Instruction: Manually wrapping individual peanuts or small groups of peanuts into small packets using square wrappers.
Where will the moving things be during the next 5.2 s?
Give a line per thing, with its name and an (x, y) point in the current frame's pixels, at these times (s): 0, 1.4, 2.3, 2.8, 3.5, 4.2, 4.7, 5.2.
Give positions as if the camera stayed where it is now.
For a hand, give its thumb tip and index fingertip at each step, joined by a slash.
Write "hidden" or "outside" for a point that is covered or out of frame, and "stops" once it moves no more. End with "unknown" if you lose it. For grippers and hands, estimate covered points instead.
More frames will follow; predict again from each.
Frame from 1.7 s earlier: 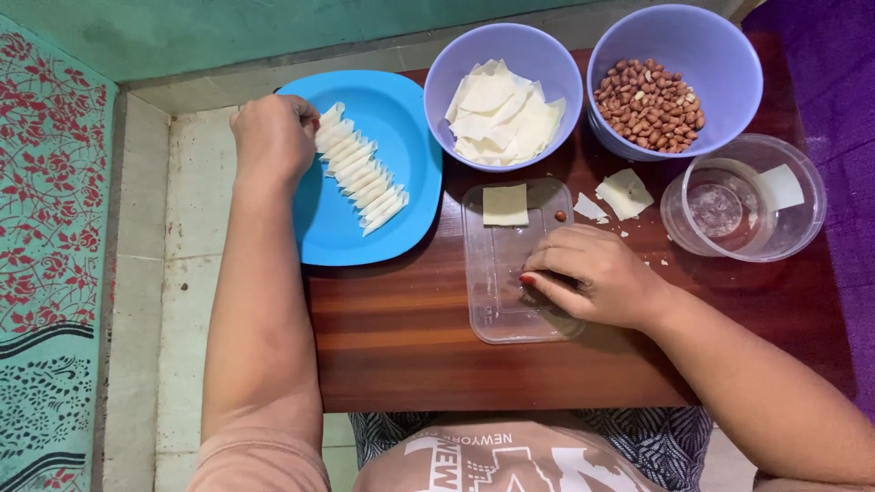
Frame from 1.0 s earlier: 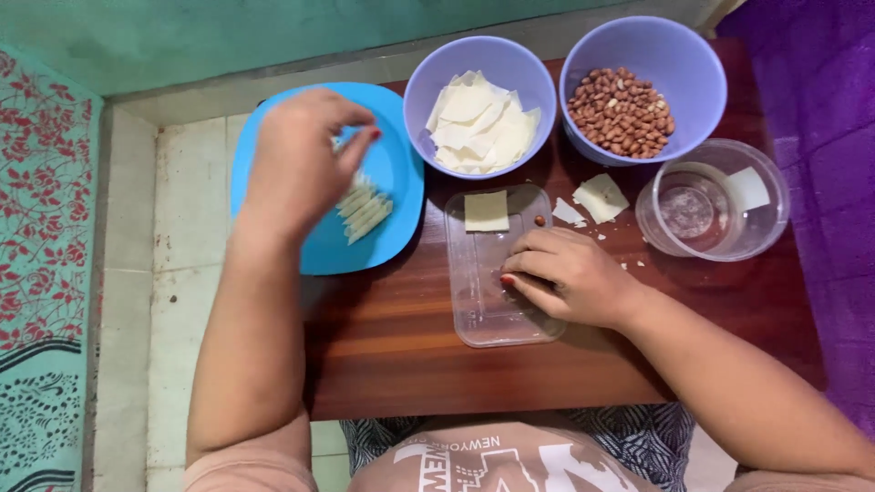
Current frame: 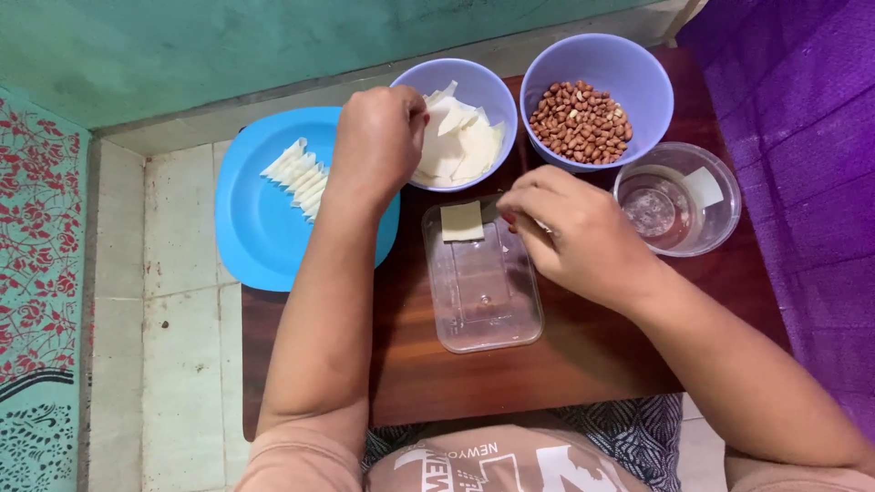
thin white square wrapper: (437, 109) (447, 93) (440, 118) (441, 119) (431, 111) (425, 111) (447, 122) (479, 163)
left hand: (418, 120)/(418, 111) (422, 107)/(429, 103) (413, 129)/(429, 107) (444, 118)/(430, 120) (437, 107)/(425, 107) (431, 109)/(416, 113) (435, 120)/(442, 115) (446, 189)/(440, 176)
right hand: (520, 223)/(506, 207) (503, 92)/(461, 67) (477, 131)/(440, 76) (460, 123)/(437, 87) (481, 91)/(451, 36) (506, 84)/(465, 31) (473, 127)/(432, 60) (519, 158)/(483, 141)

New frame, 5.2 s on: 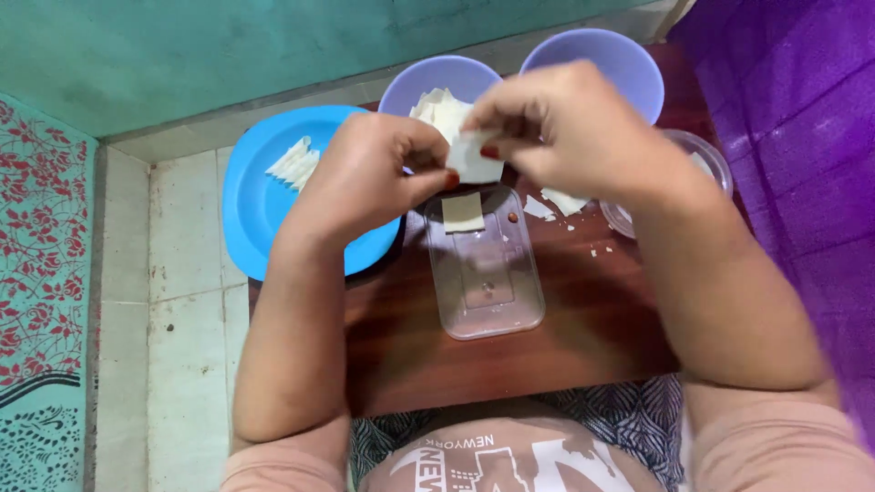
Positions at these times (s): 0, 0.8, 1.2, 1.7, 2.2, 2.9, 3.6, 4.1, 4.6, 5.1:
thin white square wrapper: (474, 156) (485, 278) (481, 270) (477, 266) (477, 263) (479, 256) (479, 256) (479, 256) (480, 242) (480, 244)
small pinch of peanuts: hidden hidden hidden hidden hidden hidden (555, 85) (566, 104) hidden hidden
left hand: (442, 183)/(435, 170) (477, 285)/(476, 277) (476, 296)/(479, 287) (478, 300)/(477, 288) (481, 297)/(478, 288) (476, 297)/(477, 284) (476, 293)/(472, 286) (479, 286)/(471, 281) (483, 274)/(479, 270) (482, 274)/(480, 271)
right hand: (514, 151)/(477, 133) (510, 256)/(501, 271) (514, 245)/(492, 256) (510, 250)/(498, 262) (504, 253)/(498, 263) (630, 156)/(621, 135) (569, 94)/(558, 81) (577, 104)/(570, 106) (491, 264)/(486, 254) (494, 267)/(494, 262)

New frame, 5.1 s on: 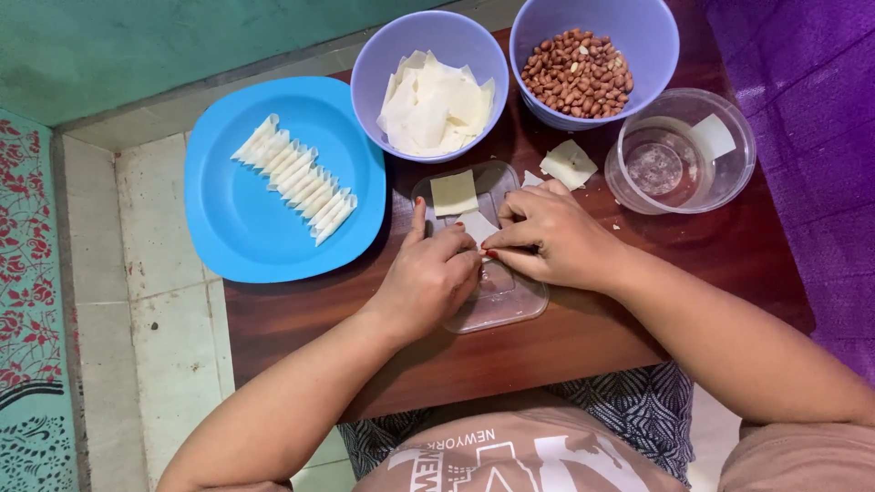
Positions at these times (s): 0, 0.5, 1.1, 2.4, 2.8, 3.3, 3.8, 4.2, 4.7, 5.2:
thin white square wrapper: (477, 231) (476, 233) (478, 233) (479, 241) (479, 242) (478, 241) (478, 237) (481, 248) stops

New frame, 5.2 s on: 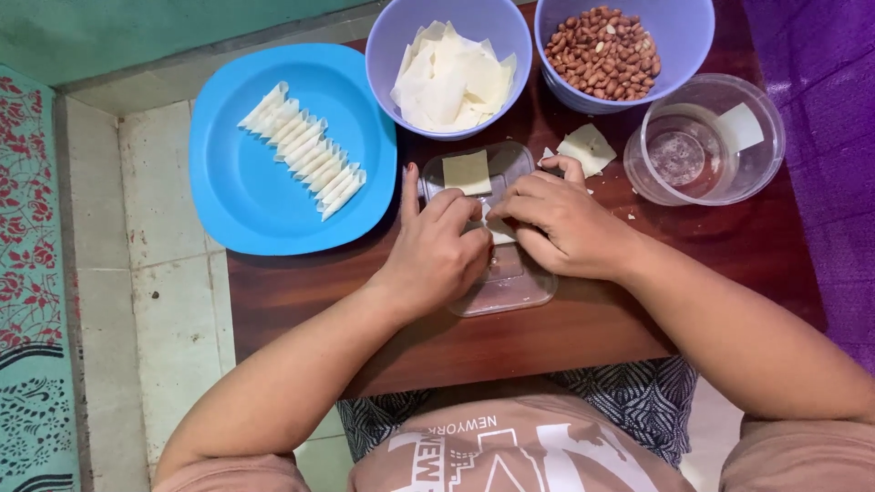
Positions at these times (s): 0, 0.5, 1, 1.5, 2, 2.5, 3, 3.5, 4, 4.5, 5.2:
left hand: (487, 235)/(478, 238) (492, 235)/(486, 231) stops
right hand: (515, 225)/(504, 219) (500, 239)/(507, 230) (523, 224)/(507, 221) (525, 224)/(502, 220) (523, 226)/(505, 220) (501, 232)/(506, 219) (501, 230)/(507, 216) (527, 227)/(507, 214) (530, 226)/(504, 219) (504, 237)/(504, 214) (507, 232)/(516, 221)

